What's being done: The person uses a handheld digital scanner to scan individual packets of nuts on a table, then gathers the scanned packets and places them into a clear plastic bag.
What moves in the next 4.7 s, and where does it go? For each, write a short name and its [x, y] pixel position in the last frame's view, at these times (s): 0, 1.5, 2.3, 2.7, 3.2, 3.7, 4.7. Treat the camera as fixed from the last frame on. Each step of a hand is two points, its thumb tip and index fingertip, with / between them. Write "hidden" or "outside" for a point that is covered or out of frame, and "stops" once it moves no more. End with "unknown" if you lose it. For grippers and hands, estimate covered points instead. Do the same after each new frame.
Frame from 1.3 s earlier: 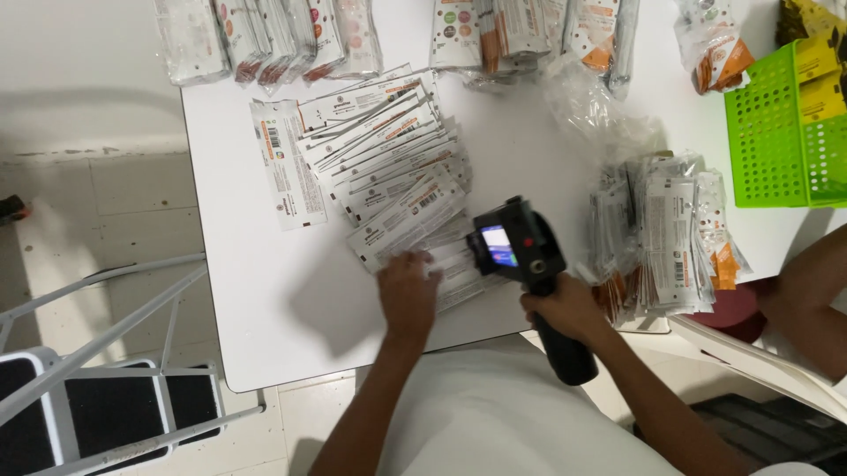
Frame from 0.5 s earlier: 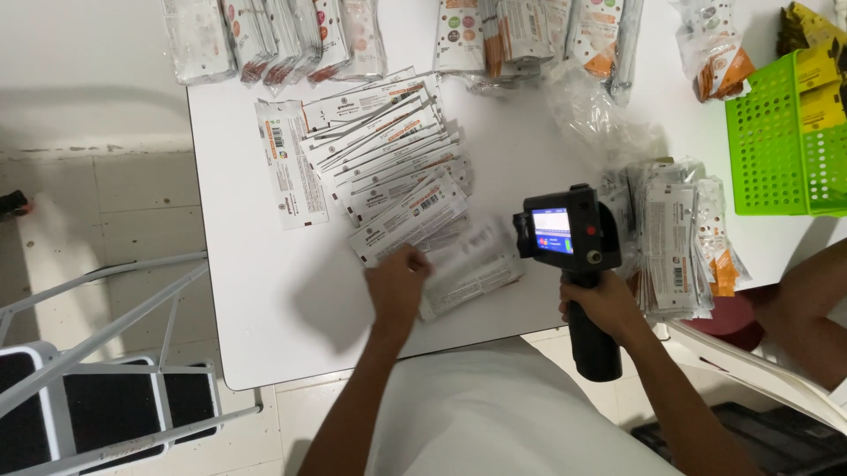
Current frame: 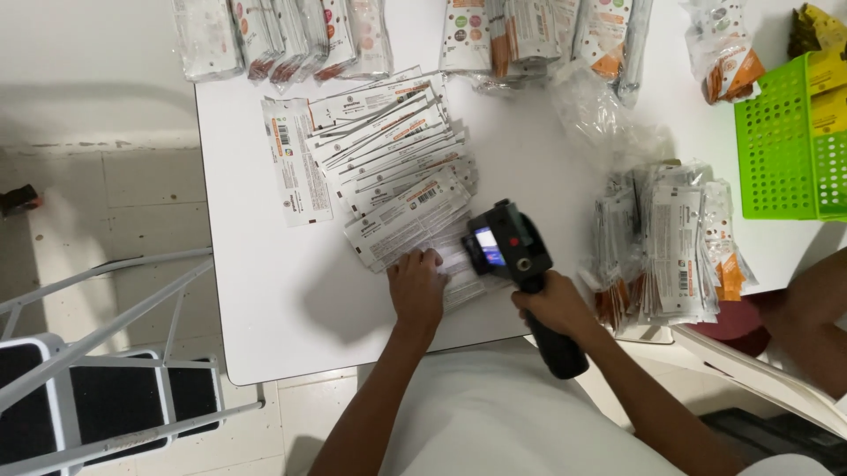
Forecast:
black handheld scanner: [523, 267] [565, 259] [544, 270] [548, 259] [518, 272] [518, 274] [560, 245]
left hand: [446, 277]/[438, 267] [427, 266]/[423, 267] [428, 263]/[399, 251] [443, 281]/[439, 283] [448, 287]/[439, 279] [454, 286]/[442, 276] [445, 278]/[438, 264]
right hand: [512, 301]/[520, 307] [533, 288]/[549, 295] [527, 307]/[535, 315] [535, 295]/[545, 302] [514, 307]/[526, 314] [516, 312]/[526, 318] [537, 275]/[547, 287]

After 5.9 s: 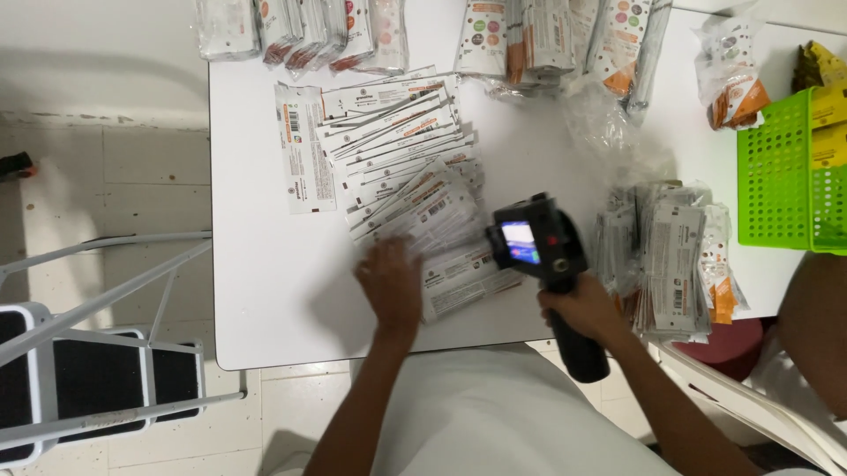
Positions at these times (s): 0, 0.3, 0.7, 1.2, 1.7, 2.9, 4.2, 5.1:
black handheld scanner: [551, 267] [515, 270] [582, 260] [524, 268] [530, 273] [565, 261] [555, 268] [581, 265]
white nut packet: hidden [454, 279] [452, 242] hidden hidden hidden hidden hidden
left hand: [423, 257]/[402, 242] [444, 279]/[438, 265] [420, 263]/[417, 263] [442, 284]/[433, 271] [449, 279]/[440, 262] [412, 257]/[401, 246] [411, 251]/[401, 237] [423, 254]/[411, 245]
right hand: [533, 301]/[542, 307] [506, 307]/[515, 314] [545, 287]/[566, 289] [514, 303]/[521, 310] [517, 309]/[525, 314] [537, 293]/[546, 302] [536, 300]/[544, 308] [551, 294]/[560, 301]

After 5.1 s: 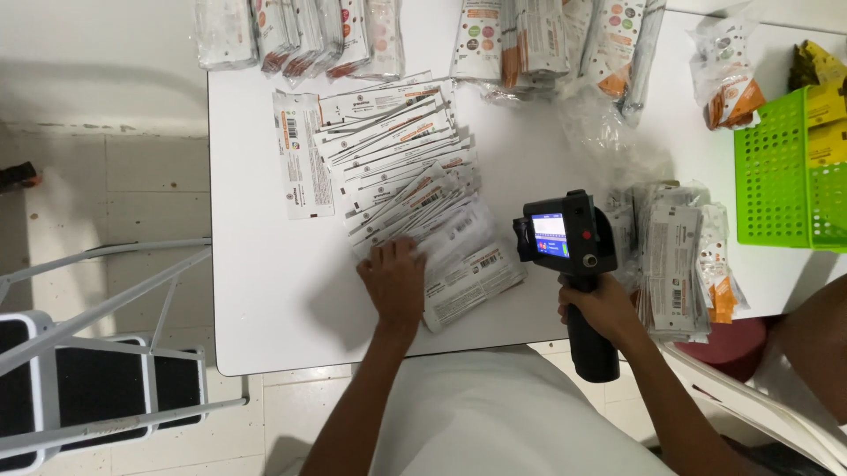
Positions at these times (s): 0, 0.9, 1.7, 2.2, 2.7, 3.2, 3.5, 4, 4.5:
black handheld scanner: [578, 264] [585, 283] [571, 274] [531, 273] [589, 274] [582, 272] [578, 277] [528, 269] [519, 272]
white nut packet: hidden [489, 267] [466, 242] [435, 215] [435, 215] [435, 215] hidden hidden hidden
white nut packet: hidden hidden hidden hidden [485, 260] [474, 269] [452, 228] hidden hidden
left hand: [422, 256]/[410, 247] [477, 301]/[475, 235] [427, 253]/[420, 237] [444, 272]/[440, 255] [538, 327]/[554, 297] [449, 258]/[435, 254] [418, 226]/[411, 218] [446, 261]/[438, 258] [444, 262]/[436, 254]
right hand: [549, 294]/[558, 301] [549, 308]/[564, 307] [536, 295]/[545, 308] [511, 302]/[519, 311] [554, 297]/[559, 304] [538, 288]/[553, 289] [543, 297]/[554, 303] [513, 298]/[521, 307] [500, 303]/[507, 313]

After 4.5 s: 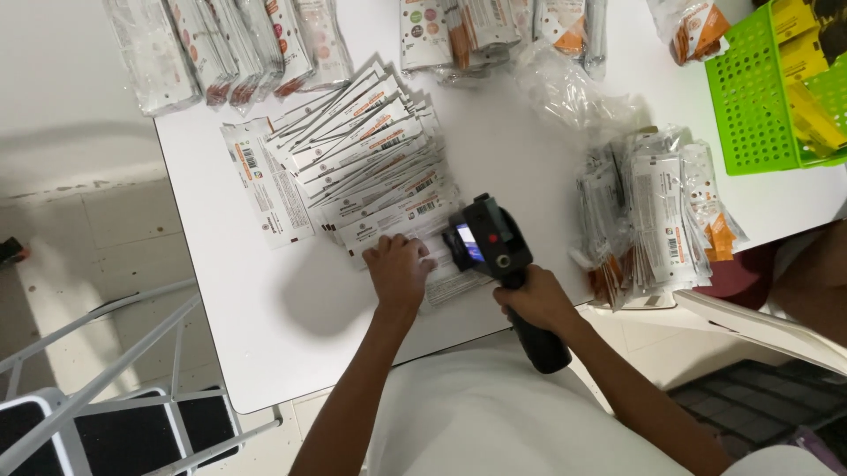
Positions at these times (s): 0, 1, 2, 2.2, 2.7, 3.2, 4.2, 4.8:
black handheld scanner: [506, 262] [554, 244] [504, 260] [546, 245] [517, 256] [525, 261] [508, 255] [497, 252]
left hand: [432, 263]/[423, 257] [416, 255]/[416, 255] [428, 265]/[423, 266] [418, 260]/[419, 263] [429, 267]/[424, 264] [445, 271]/[436, 248] [430, 270]/[423, 260] [432, 259]/[420, 246]
right hand: [493, 297]/[502, 304] [532, 275]/[540, 285] [493, 295]/[502, 299] [528, 277]/[537, 284] [508, 292]/[516, 299] [504, 294]/[517, 303] [500, 287]/[510, 292] [491, 287]/[499, 294]

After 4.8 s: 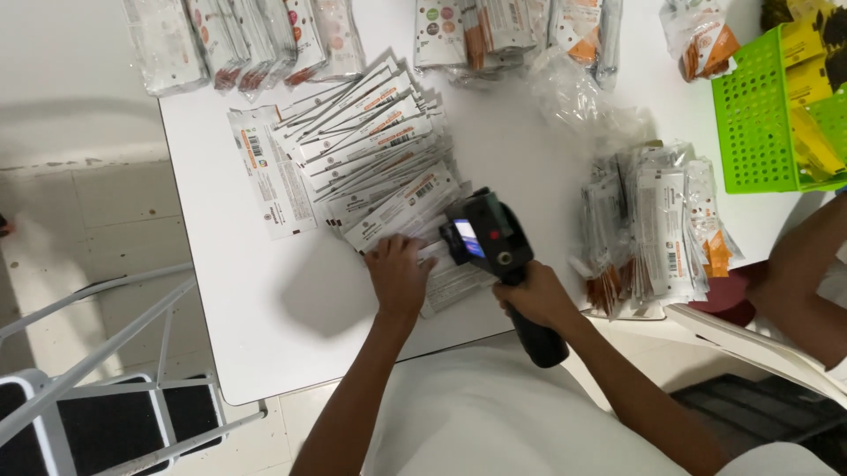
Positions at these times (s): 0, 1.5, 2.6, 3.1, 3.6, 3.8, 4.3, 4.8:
black handheld scanner: [503, 257] [533, 265] [517, 265] [555, 259] [545, 254] [543, 260] [561, 252] [525, 257]
left hand: [434, 260]/[423, 245] [437, 263]/[418, 244] [440, 273]/[435, 266] [405, 250]/[396, 237] [436, 269]/[429, 268] [415, 250]/[405, 245] [425, 262]/[423, 267] [438, 275]/[435, 270]
right hand: [495, 292]/[502, 299] [517, 298]/[524, 302] [508, 298]/[518, 308] [533, 294]/[542, 294] [533, 287]/[544, 295] [527, 292]/[537, 302] [530, 287]/[552, 288] [520, 291]/[529, 298]

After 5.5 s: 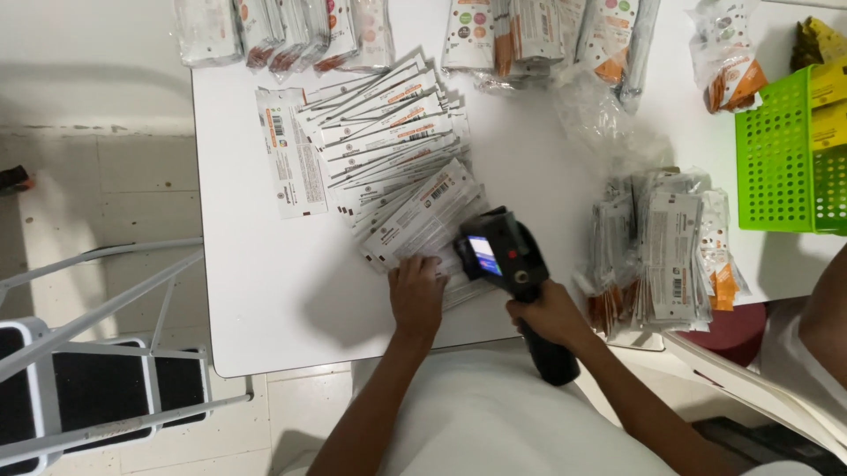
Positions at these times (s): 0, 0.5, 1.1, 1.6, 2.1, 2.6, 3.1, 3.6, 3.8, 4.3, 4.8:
black handheld scanner: [513, 274] [568, 262] [565, 261] [523, 267] [576, 269] [598, 284] [536, 280] [573, 272] [544, 278] [573, 275] [538, 271]
white nut packet: hidden hidden hidden hidden hidden [488, 267] [463, 273] [468, 244] [437, 219] hidden hidden
left hand: [446, 277]/[438, 264] [409, 248]/[402, 245] [442, 274]/[438, 271] [444, 280]/[438, 271] [437, 255]/[428, 231] [494, 294]/[480, 231] [448, 277]/[439, 258] [431, 244]/[426, 252] [450, 267]/[440, 252] [423, 246]/[417, 232] [446, 270]/[445, 261]
right hand: [505, 309]/[515, 315] [538, 292]/[554, 299] [537, 291]/[551, 298] [516, 302]/[526, 312] [551, 303]/[556, 313] [569, 314]/[570, 326] [516, 308]/[526, 316] [532, 294]/[555, 291] [522, 308]/[529, 320] [535, 299]/[550, 308] [519, 302]/[526, 312]

